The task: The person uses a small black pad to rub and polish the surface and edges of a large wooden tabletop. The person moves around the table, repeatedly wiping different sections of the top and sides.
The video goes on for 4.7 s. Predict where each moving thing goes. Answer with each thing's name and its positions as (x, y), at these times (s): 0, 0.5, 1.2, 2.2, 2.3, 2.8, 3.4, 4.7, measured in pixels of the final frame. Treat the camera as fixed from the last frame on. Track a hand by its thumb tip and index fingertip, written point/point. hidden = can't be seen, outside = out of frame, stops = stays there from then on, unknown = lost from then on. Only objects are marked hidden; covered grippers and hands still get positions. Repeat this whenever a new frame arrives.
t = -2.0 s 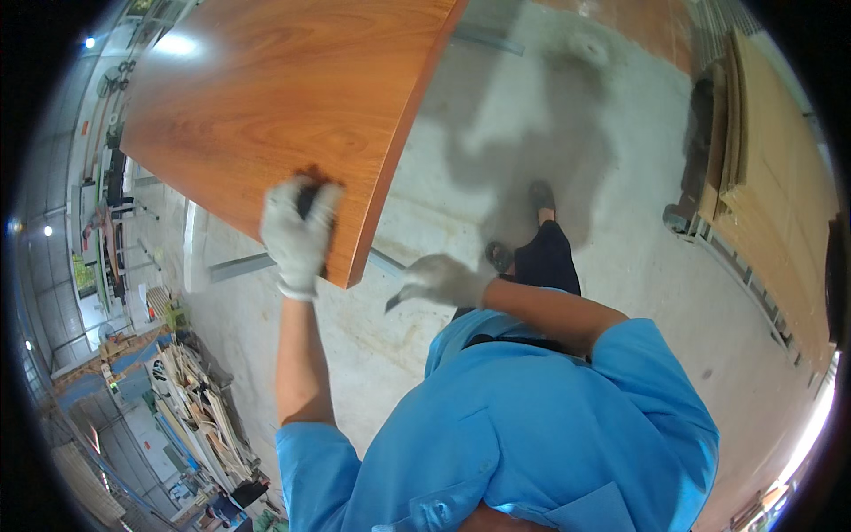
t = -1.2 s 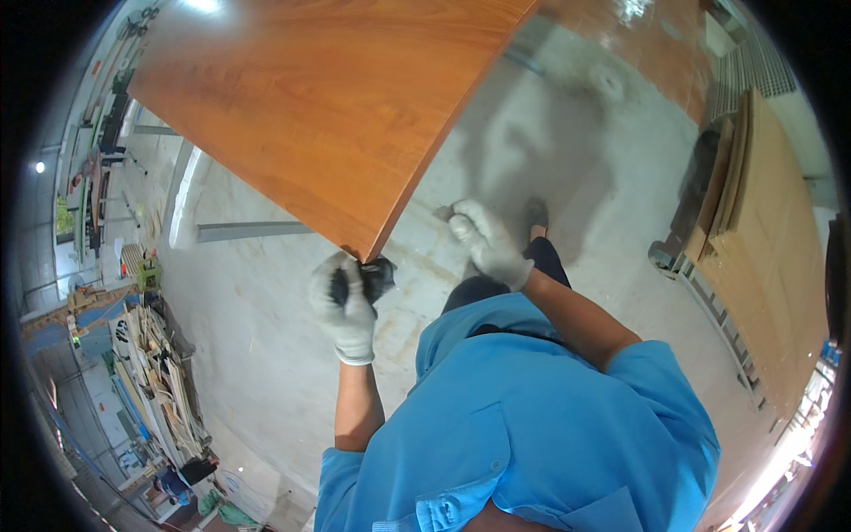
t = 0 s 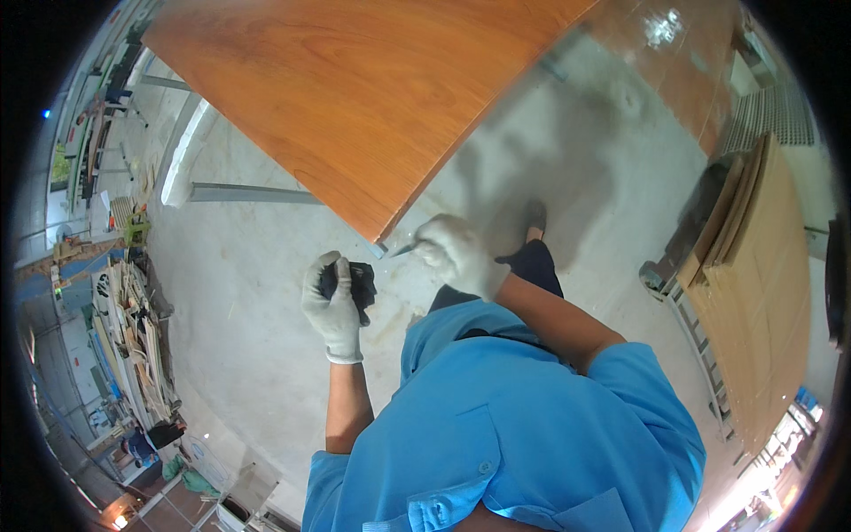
black cloth pad: (351, 285) (361, 276) (372, 266) (387, 259) (387, 253) (414, 277) (478, 239) (546, 178)
small metal scraper blade: (406, 249) (422, 214) (435, 220) (528, 183) (535, 173) (659, 164) (690, 214) (656, 70)
left hand: (342, 259)/(339, 255) (359, 254)/(352, 250) (376, 250)/(366, 238) (391, 239)/(380, 227) (391, 236)/(380, 225) (421, 258)/(413, 251) (485, 210)/(478, 204) (556, 178)/(546, 166)
right hand: (411, 256)/(416, 238) (404, 215)/(405, 229) (412, 216)/(417, 239) (487, 218)/(486, 222) (498, 214)/(497, 217) (630, 163)/(629, 188) (688, 186)/(684, 210) (647, 74)/(635, 69)

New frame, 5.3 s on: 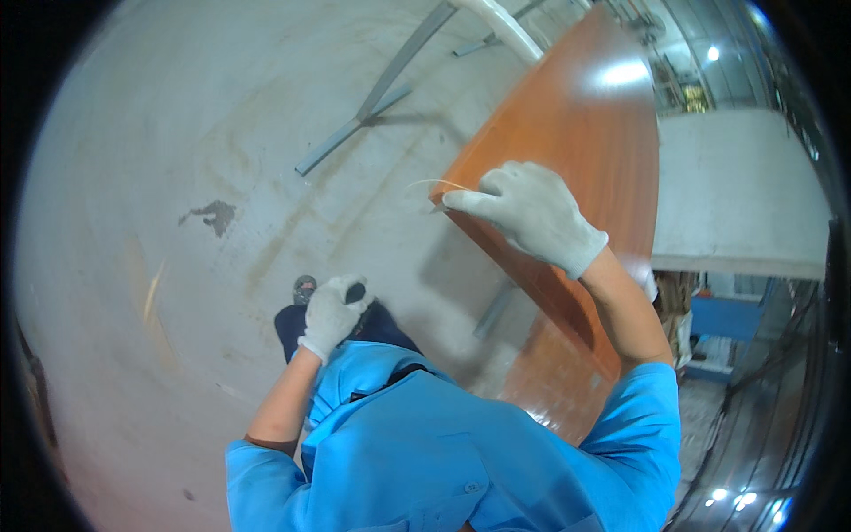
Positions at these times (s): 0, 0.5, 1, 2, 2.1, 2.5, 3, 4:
black cloth pad: (356, 294) (370, 293) (363, 294) (409, 232) (403, 242) (377, 260) (434, 222) (387, 275)
small metal scraper blade: (443, 205) hidden hidden hidden hidden hidden (460, 125) (476, 247)
left hand: (367, 299)/(362, 282) (375, 277)/(364, 267) (367, 277)/(355, 269) (404, 189)/(398, 193) (399, 199)/(396, 206) (370, 220)/(371, 228) (458, 200)/(434, 176) (379, 238)/(376, 238)
right hand: (487, 205)/(456, 201) (516, 249)/(515, 248) (462, 174)/(462, 173) (524, 230)/(497, 241) (501, 216)/(483, 228) (493, 210)/(473, 230) (497, 129)/(463, 115) (507, 242)/(502, 245)

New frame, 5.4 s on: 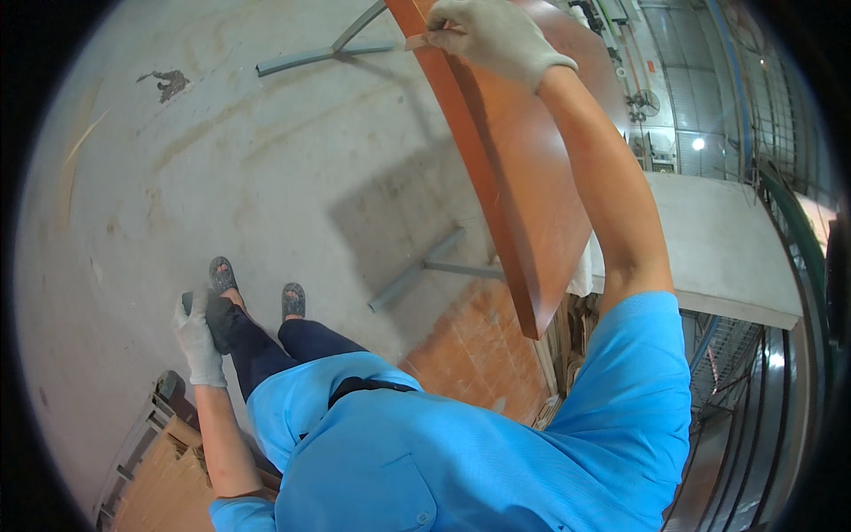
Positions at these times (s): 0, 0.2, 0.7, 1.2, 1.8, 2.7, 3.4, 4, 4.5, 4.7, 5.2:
black cloth pad: (215, 319) (229, 330) (234, 331) (240, 338) (245, 339) (252, 344) (273, 361) (270, 379) (307, 387) (312, 390) (315, 392)
small metal scraper blade: (420, 40) (428, 50) (447, 91) (466, 121) (482, 161) (496, 222) (500, 217) (510, 256) (517, 274) (518, 285) (527, 314)
left hand: (200, 287)/(203, 289) (211, 297)/(217, 301) (213, 299)/(219, 304) (219, 309)/(223, 311) (228, 310)/(231, 310) (236, 318)/(237, 316) (256, 331)/(259, 333) (252, 353)/(255, 354) (290, 364)/(291, 365) (294, 369)/(295, 371) (297, 372)/(299, 373)
right hand: (435, 34)/(447, 32) (439, 41)/(443, 41) (462, 78)/(472, 79) (481, 111)/(487, 114) (501, 148)/(504, 152) (515, 216)/(516, 216) (514, 213)/(517, 212) (522, 251)/(531, 252) (528, 269)/(536, 269) (531, 280)/(538, 280) (542, 312)/(545, 313)

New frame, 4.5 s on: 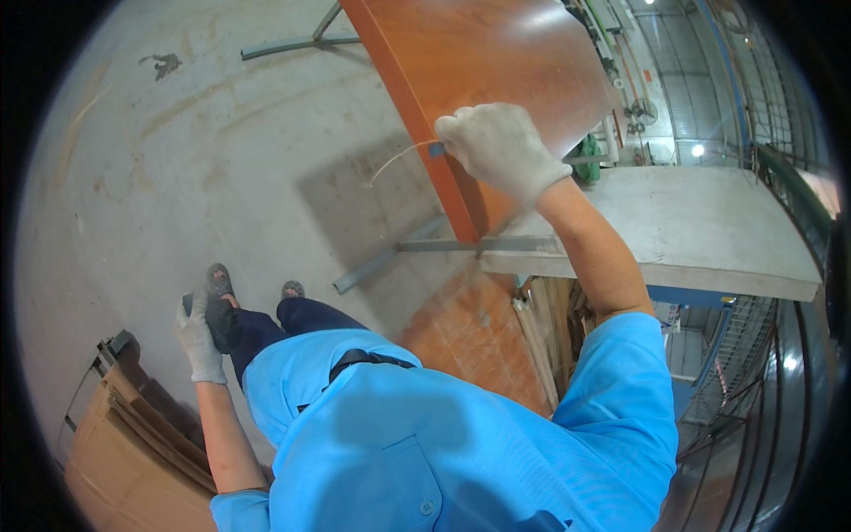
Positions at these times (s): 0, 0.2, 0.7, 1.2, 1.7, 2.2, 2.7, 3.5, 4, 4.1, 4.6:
black cloth pad: (213, 321) (219, 327) (225, 332) (226, 332) (292, 277) (392, 169) (360, 287) (299, 283) (315, 265) (316, 255) (394, 193)
small metal scraper blade: (439, 149) (444, 167) (464, 211) (482, 247) (475, 260) (469, 278) (477, 221) hidden hidden hidden (489, 250)
left hand: (196, 286)/(201, 292) (201, 295)/(205, 301) (206, 301)/(210, 305) (209, 302)/(213, 306) (294, 242)/(292, 233) (391, 161)/(423, 121) (366, 290)/(374, 269) (302, 262)/(291, 247) (322, 241)/(309, 221) (323, 232)/(313, 205) (384, 190)/(413, 135)
right hand: (453, 142)/(464, 142) (461, 159)/(472, 159) (485, 209)/(491, 210) (500, 250)/(505, 246) (492, 265)/(486, 249) (482, 284)/(471, 276) (491, 229)/(481, 216) (440, 197)/(437, 193) (457, 233)/(458, 229) (470, 269)/(469, 268) (499, 254)/(495, 246)

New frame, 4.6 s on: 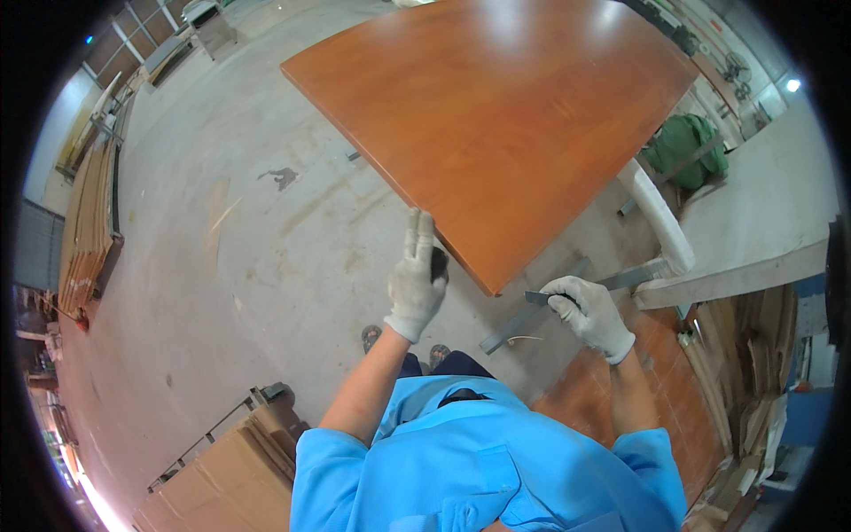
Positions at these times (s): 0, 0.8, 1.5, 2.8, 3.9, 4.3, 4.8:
black cloth pad: (436, 263) (365, 168) (330, 244) (385, 275) (301, 274) (326, 210) (412, 184)
small metal scraper blade: (540, 298) (416, 173) (395, 204) (462, 225) (368, 132) (462, 300) (531, 308)
left hand: (435, 261)/(428, 210) (371, 171)/(358, 130) (332, 228)/(326, 208) (392, 260)/(392, 254) (291, 249)/(297, 251) (313, 175)/(321, 175) (421, 197)/(428, 182)
right hand: (552, 300)/(547, 293) (429, 174)/(421, 166) (421, 181)/(400, 188) (462, 222)/(458, 215) (369, 130)/(358, 127) (490, 296)/(485, 297) (545, 317)/(544, 308)

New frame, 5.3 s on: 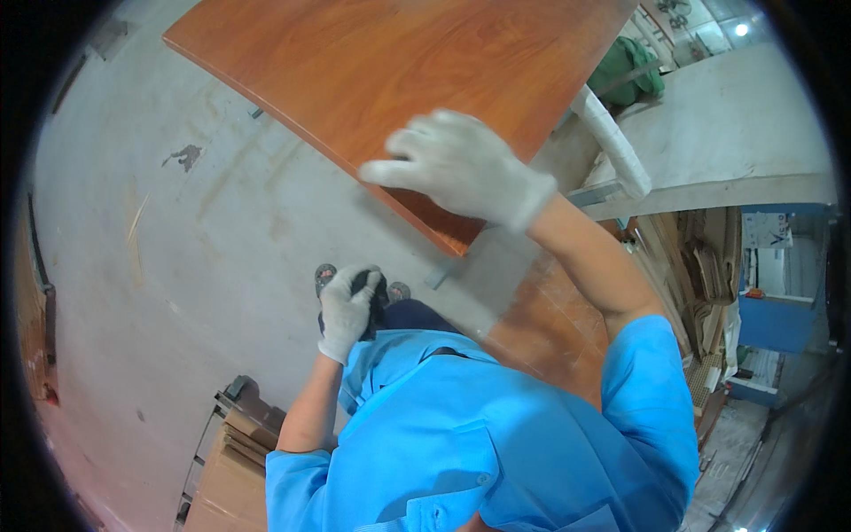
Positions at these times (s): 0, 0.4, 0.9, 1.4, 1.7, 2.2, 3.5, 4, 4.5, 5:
black cloth pad: (370, 291) (339, 289) (355, 165) (332, 132) (330, 130) (328, 131) (302, 136) (296, 126) (322, 126) (335, 128)
small metal scraper blade: (511, 230) (520, 214) (531, 195) (470, 241) (427, 274) (402, 295) hidden hidden (479, 168) (457, 207)
left hand: (375, 278)/(374, 272) (336, 269)/(335, 264) (359, 129)/(355, 121) (347, 99)/(343, 94) (349, 97)/(339, 94) (352, 97)/(340, 94) (318, 117)/(310, 116) (317, 106)/(307, 108) (342, 98)/(334, 98) (361, 95)/(350, 93)
right hand: (409, 171)/(387, 175) (521, 273)/(519, 271) (544, 209)/(533, 196) (544, 121)/(541, 94) (439, 265)/(439, 238) (416, 294)/(396, 279) (579, 68)/(574, 50) (512, 128)/(516, 103) (465, 203)/(469, 174) (450, 230)/(450, 205)

